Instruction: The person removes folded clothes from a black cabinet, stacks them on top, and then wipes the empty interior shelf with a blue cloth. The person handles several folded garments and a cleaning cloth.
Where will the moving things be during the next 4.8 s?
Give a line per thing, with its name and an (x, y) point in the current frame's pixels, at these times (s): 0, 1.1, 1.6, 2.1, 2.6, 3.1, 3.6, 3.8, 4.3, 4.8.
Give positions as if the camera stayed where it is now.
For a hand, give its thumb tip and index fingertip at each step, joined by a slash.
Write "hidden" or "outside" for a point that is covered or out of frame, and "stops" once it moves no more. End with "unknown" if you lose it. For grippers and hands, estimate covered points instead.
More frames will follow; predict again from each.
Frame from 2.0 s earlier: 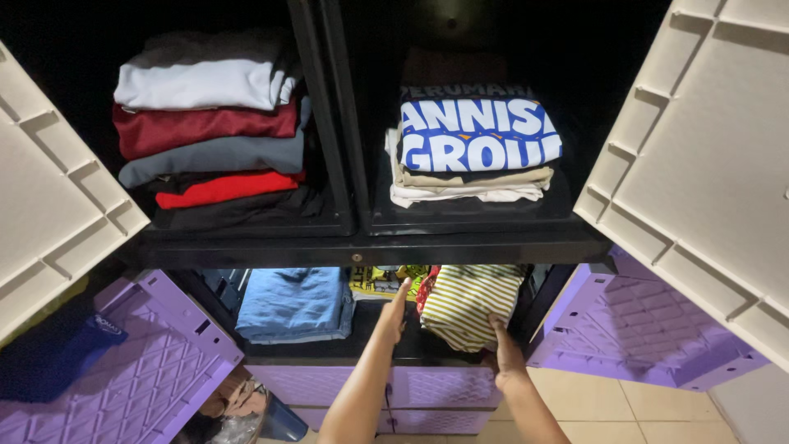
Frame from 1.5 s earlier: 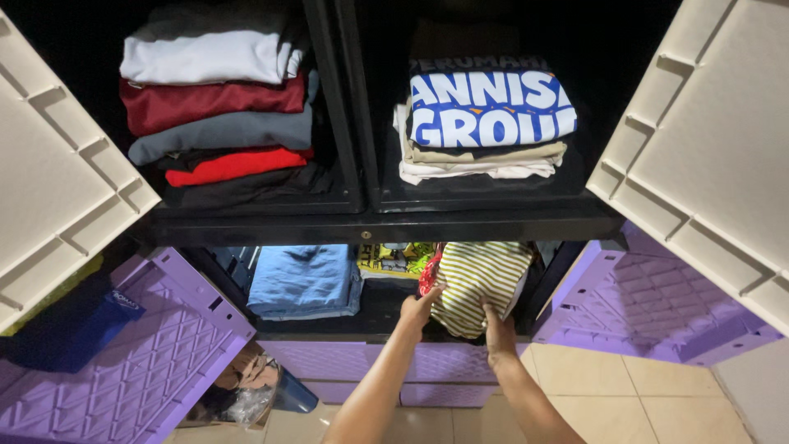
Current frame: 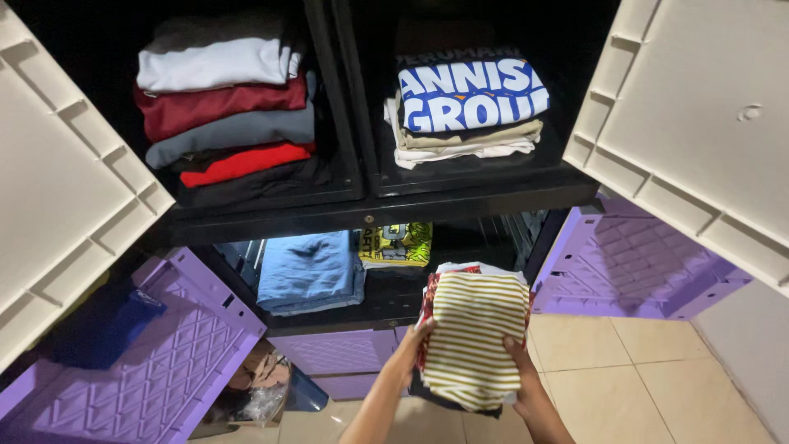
folded clothes stack with striped shirt on top: (475, 339) hidden hidden outside outside hidden hidden hidden hidden hidden
folded clothes stack with yellow printed shirt on top: (396, 245) (396, 245) (396, 245) (396, 245) (396, 245) (396, 245) (396, 245) (396, 245) (396, 245) (390, 267)
left hand: (434, 322)/(444, 326) outside outside outside outside outside (406, 191)/(417, 187) (425, 318)/(421, 296) (393, 373)/(378, 350) (388, 325)/(386, 329)

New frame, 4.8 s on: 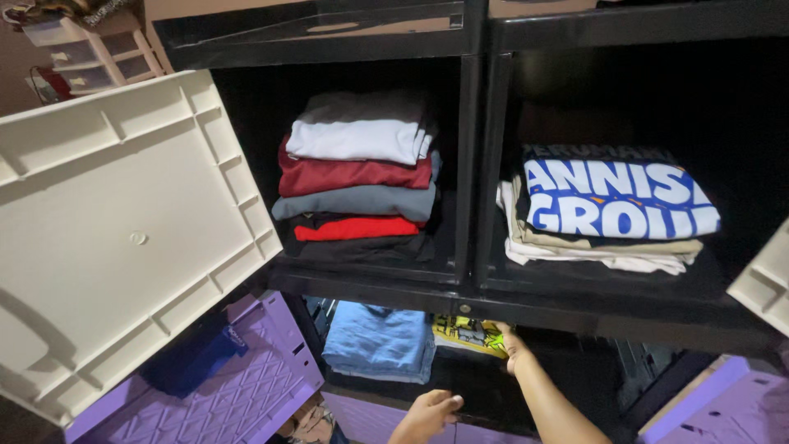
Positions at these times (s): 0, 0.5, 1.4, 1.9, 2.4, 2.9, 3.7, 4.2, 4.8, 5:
stack of folded blue jeans: (378, 342) (378, 335) (386, 347) (380, 443) outside outside outside outside outside outside
folded clothes stack with yellow printed shirt on top: (471, 334) (491, 339) (517, 349) stops
left hand: (456, 397)/(451, 399) (375, 349)/(374, 371) (394, 361)/(397, 361) outside outside outside outside outside outside outside
right hand: (491, 311)/(481, 324) (507, 323)/(500, 329) (475, 396)/(483, 389) (467, 422)/(432, 431) outside outside outside/(242, 0) outside outside outside

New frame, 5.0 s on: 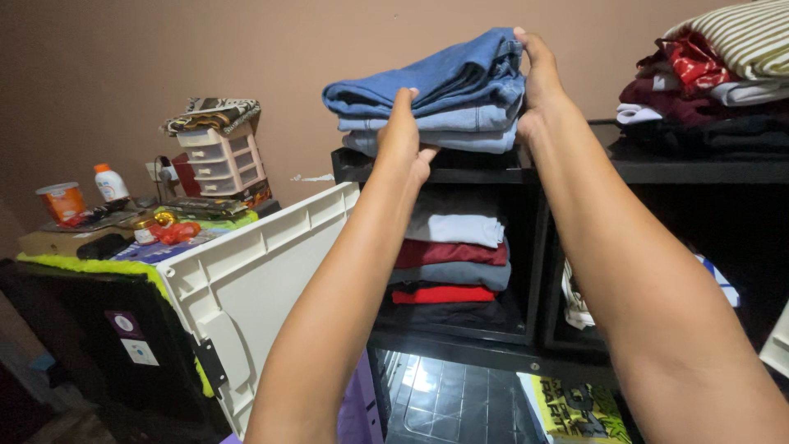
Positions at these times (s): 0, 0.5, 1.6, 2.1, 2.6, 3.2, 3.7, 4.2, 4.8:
stack of folded blue jeans: (427, 96) (444, 107) (450, 148) stops
folded clothes stack with yellow printed shirt on top: (572, 411) (572, 411) (572, 411) (572, 411) (578, 416) (565, 416) outside outside outside
left hand: (413, 88)/(423, 98) (441, 98)/(420, 147) (431, 173)/(416, 117) (392, 159)/(396, 122) (418, 276)/(382, 262) (512, 441)/(491, 427) outside outside outside/(563, 409)
right hand: (520, 29)/(480, 47) (542, 30)/(510, 53) (590, 432)/(589, 419) outside (601, 409)/(597, 425) (582, 414)/(577, 415) outside outside outside

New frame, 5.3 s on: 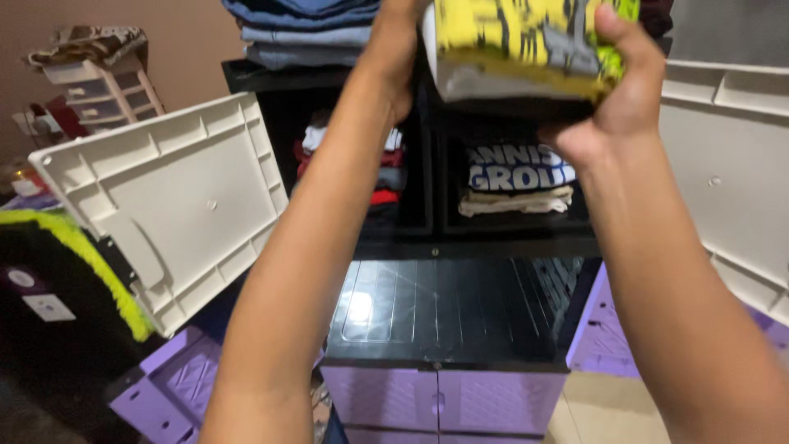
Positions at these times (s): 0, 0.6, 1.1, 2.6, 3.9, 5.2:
folded clothes stack with yellow printed shirt on top: (528, 52) outside outside outside hidden hidden
blue cleaning cloth: (235, 304) (235, 304) (235, 304) (235, 304) (235, 304) (459, 391)
left hand: outside outside/(455, 10) (447, 28)/(438, 47) unknown
right hand: (606, 19)/outside outside outside (587, 11)/(572, 22) (491, 420)/(481, 422) (465, 398)/(464, 370)

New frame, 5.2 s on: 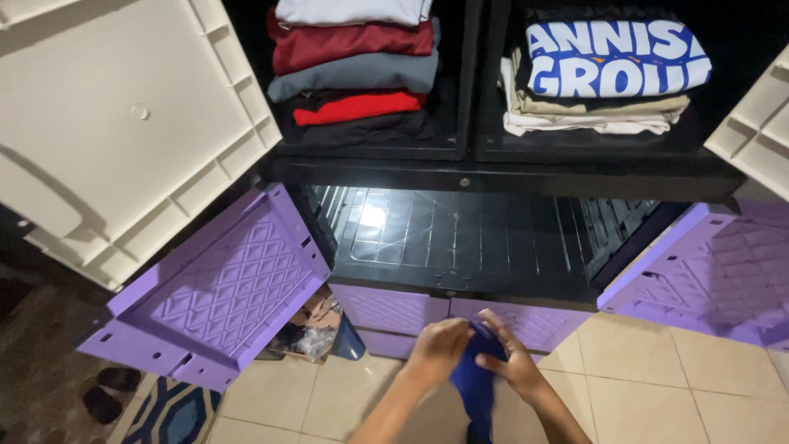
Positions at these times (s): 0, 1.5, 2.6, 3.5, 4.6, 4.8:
blue cleaning cloth: (477, 370) (396, 250) (351, 264) (425, 266) (410, 255) (395, 258)
left hand: (467, 330)/(462, 332) (426, 273)/(418, 255) (385, 284)/(365, 258) (463, 301)/(447, 268) (459, 301)/(439, 264) (439, 310)/(431, 274)
right hand: (482, 357)/(485, 322) (516, 302)/(528, 269) (510, 315)/(542, 282) (509, 330)/(540, 278) (505, 331)/(543, 284) (506, 330)/(543, 284)

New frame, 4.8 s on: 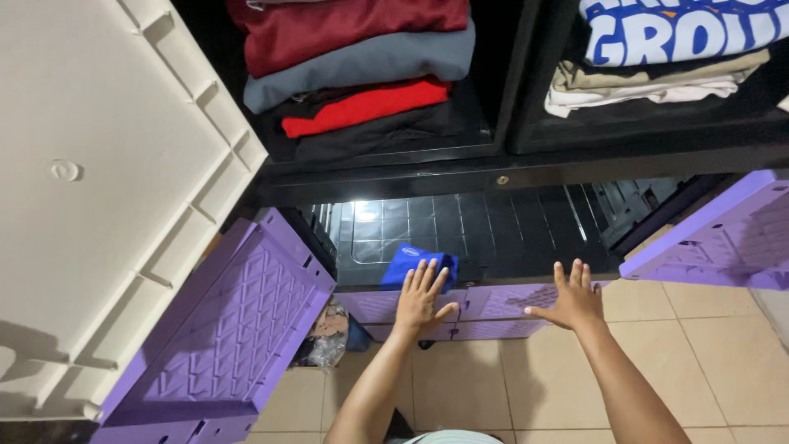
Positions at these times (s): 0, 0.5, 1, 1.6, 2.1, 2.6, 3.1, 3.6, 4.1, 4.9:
blue cleaning cloth: (418, 268) (364, 270) (448, 272) (361, 266) (397, 257) (389, 271) (386, 271) (422, 271) (370, 255) (411, 258)
left hand: (457, 304)/(443, 266) (413, 282)/(371, 259) (501, 301)/(461, 264) (400, 278)/(366, 254) (444, 273)/(410, 244) (429, 291)/(404, 262) (446, 284)/(396, 260) (466, 296)/(438, 262) (418, 258)/(386, 236) (450, 270)/(429, 246)

